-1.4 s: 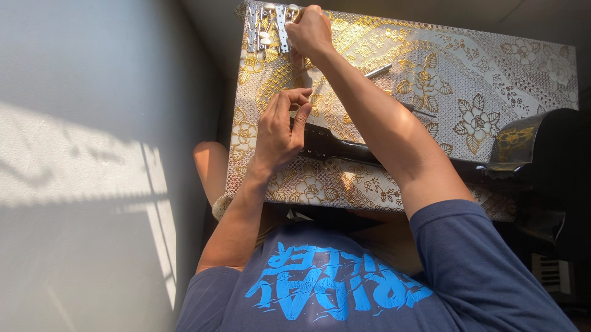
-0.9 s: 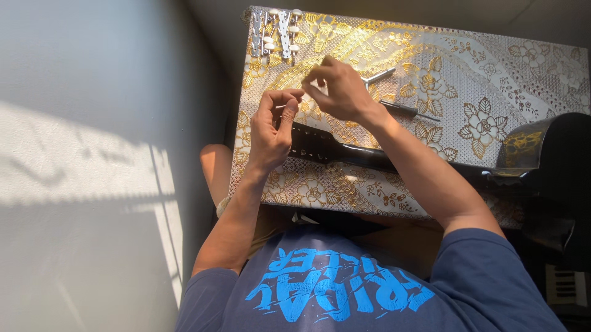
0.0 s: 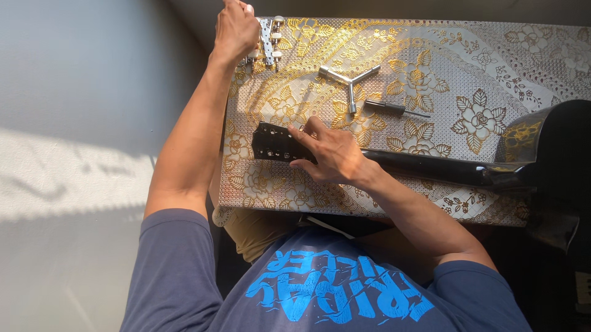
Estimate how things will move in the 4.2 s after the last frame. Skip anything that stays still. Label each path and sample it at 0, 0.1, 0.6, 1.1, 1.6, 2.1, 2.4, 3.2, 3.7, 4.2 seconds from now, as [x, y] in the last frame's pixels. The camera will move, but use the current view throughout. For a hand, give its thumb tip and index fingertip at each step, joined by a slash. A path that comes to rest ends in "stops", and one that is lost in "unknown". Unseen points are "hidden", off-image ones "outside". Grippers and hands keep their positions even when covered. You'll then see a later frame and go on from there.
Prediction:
small screwdriver with amber and red handle: hidden hidden hidden hidden hidden hidden hidden hidden [344, 127] [364, 124]
left hand: [241, 13]/[247, 14] [245, 16]/[251, 21] [259, 9]/[256, 15] [260, 16]/[260, 21] [258, 37]/[257, 39] [255, 44]/[258, 41] [260, 44]/[261, 41] [289, 128]/[278, 113] [285, 129]/[273, 117] [282, 128]/[275, 118]
right hand: [291, 164]/[289, 125] [290, 164]/[290, 124] [291, 164]/[292, 126] [293, 163]/[293, 128] [292, 164]/[293, 128] [293, 165]/[293, 129] [292, 166]/[292, 129] [321, 136]/[305, 116] [345, 128]/[341, 126] [404, 182]/[414, 154]

